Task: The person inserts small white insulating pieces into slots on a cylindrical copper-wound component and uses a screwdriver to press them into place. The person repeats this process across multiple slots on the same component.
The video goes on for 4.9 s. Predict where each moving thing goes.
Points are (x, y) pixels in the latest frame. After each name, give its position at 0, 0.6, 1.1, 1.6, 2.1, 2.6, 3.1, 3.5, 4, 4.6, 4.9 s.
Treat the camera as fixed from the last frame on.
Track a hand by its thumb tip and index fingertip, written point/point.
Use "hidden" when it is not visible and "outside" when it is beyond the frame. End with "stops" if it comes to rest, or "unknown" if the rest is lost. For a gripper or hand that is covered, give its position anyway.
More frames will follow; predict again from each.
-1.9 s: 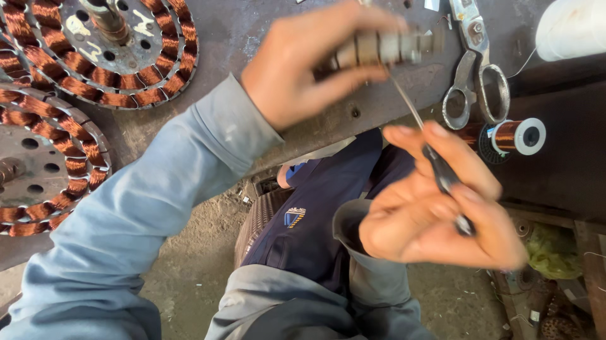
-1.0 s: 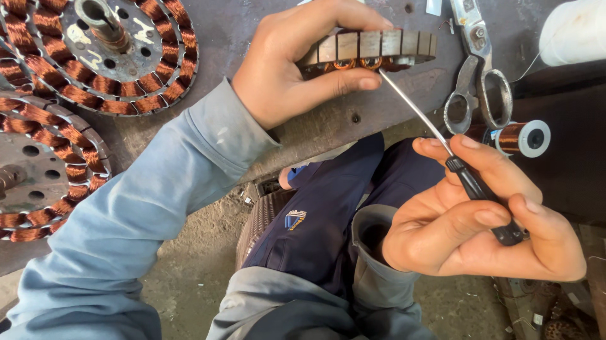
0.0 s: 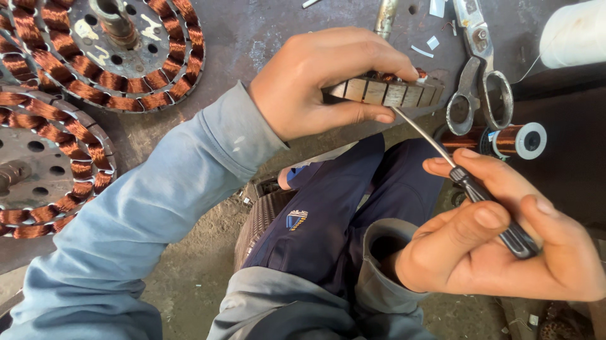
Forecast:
copper-wound stator with metal shaft: (383, 91) (388, 100) (382, 57) (382, 47) (381, 62) (392, 80) (393, 95) (390, 84) (376, 78) (378, 71) (373, 78)
black-handled screwdriver: (457, 172) (483, 159) (410, 45) (414, 57) stops
small white insulating piece: hidden hidden hidden hidden hidden (420, 105) (418, 114) (418, 107) (398, 99) (398, 88) (395, 94)
left hand: (384, 121)/(401, 77) (393, 120)/(402, 86) (386, 85)/(385, 44) (381, 79)/(375, 41) (385, 90)/(371, 59) (381, 110)/(398, 69) (387, 116)/(399, 82) (377, 108)/(397, 70) (371, 104)/(381, 65) (373, 94)/(387, 55) (376, 106)/(383, 63)
right hand: (493, 203)/(527, 197) (547, 197)/(573, 184) (411, 90)/(416, 70) (445, 188)/(461, 176) (452, 158)/(472, 155) (424, 108)/(437, 114) (423, 114)/(435, 119) (420, 106)/(434, 116) (406, 105)/(404, 110) (411, 95)/(398, 107) (407, 98)/(404, 118)

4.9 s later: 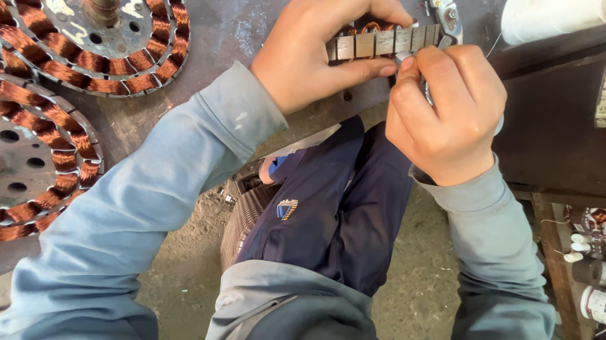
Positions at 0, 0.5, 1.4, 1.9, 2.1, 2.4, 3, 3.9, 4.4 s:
copper-wound stator with metal shaft: (382, 42) (390, 43) (385, 24) (383, 66) (379, 78) (383, 81) (398, 15) (390, 21) (390, 59)
black-handled screwdriver: (400, 36) (400, 36) (400, 36) (400, 36) (400, 36) (400, 36) (400, 36) (526, 68) (503, 109)
small white insulating piece: (402, 57) (402, 46) (402, 26) (399, 77) (396, 70) (399, 71) hidden hidden hidden
left hand: (383, 71)/(393, 25) (379, 69)/(399, 21) (378, 66)/(386, 5) (387, 94)/(395, 45) (380, 97)/(397, 52) (379, 102)/(399, 56) (406, 35)/outside (392, 49)/outside (387, 73)/(406, 32)
right hand: (413, 61)/(412, 79) (406, 63)/(403, 67) (400, 57)/(397, 35) (360, 96)/(412, 29) (368, 115)/(403, 55) (371, 114)/(405, 54) (478, 34)/outside (581, 98)/(574, 111) (597, 162)/(561, 121)

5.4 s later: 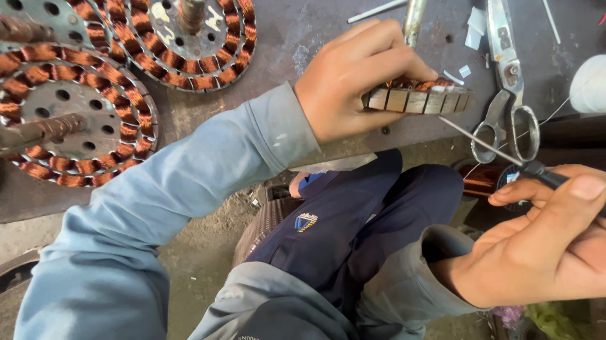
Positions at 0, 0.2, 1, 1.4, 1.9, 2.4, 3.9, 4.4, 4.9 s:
copper-wound stator with metal shaft: (415, 97) (415, 101) (414, 107) (411, 105) (408, 102) (412, 111) (431, 93) (422, 48) (417, 53)
black-handled screwdriver: (526, 167) (524, 165) (331, 192) (527, 204) (487, 175) (469, 166) (592, 186) (448, 105) (538, 192)
left hand: (393, 107)/(421, 78) (392, 108)/(422, 78) (394, 101)/(395, 74) (405, 102)/(400, 69) (406, 111)/(401, 65) (412, 121)/(405, 81) (438, 121)/(439, 80) (430, 75)/(415, 29) (423, 87)/(419, 32)
right hand: (586, 190)/(546, 185) (578, 181)/(522, 193) (326, 160)/(337, 134) (590, 270)/(518, 203) (534, 228)/(538, 178) (452, 155)/(481, 146) (596, 189)/(581, 172) (436, 110)/(442, 98) (555, 246)/outside

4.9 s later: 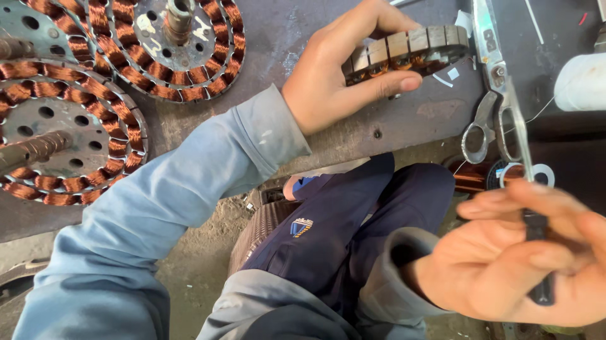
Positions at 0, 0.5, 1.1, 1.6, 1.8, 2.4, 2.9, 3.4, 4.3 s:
copper-wound stator with metal shaft: (405, 53) (409, 96) (413, 92) (415, 67) (415, 53) (414, 62) (417, 67) (413, 68) (416, 79)
black-handled screwdriver: (530, 184) (474, 177) (485, 160) (529, 198) (481, 151) (469, 186) (461, 170) (460, 176) (495, 161)
left hand: (413, 86)/(407, 32) (406, 124)/(411, 86) (406, 112)/(414, 78) (415, 94)/(419, 56) (415, 83)/(407, 40) (414, 93)/(406, 58) (412, 94)/(415, 61) (408, 96)/(411, 60) (407, 102)/(421, 60)
right hand: (549, 238)/(597, 206) (546, 193)/(522, 171) (556, 160)/(514, 161) outside/(549, 192) (476, 104)/(465, 115) (515, 203)/(515, 193) (510, 184)/(494, 177) (502, 205)/(495, 188) (477, 163)/(497, 149)

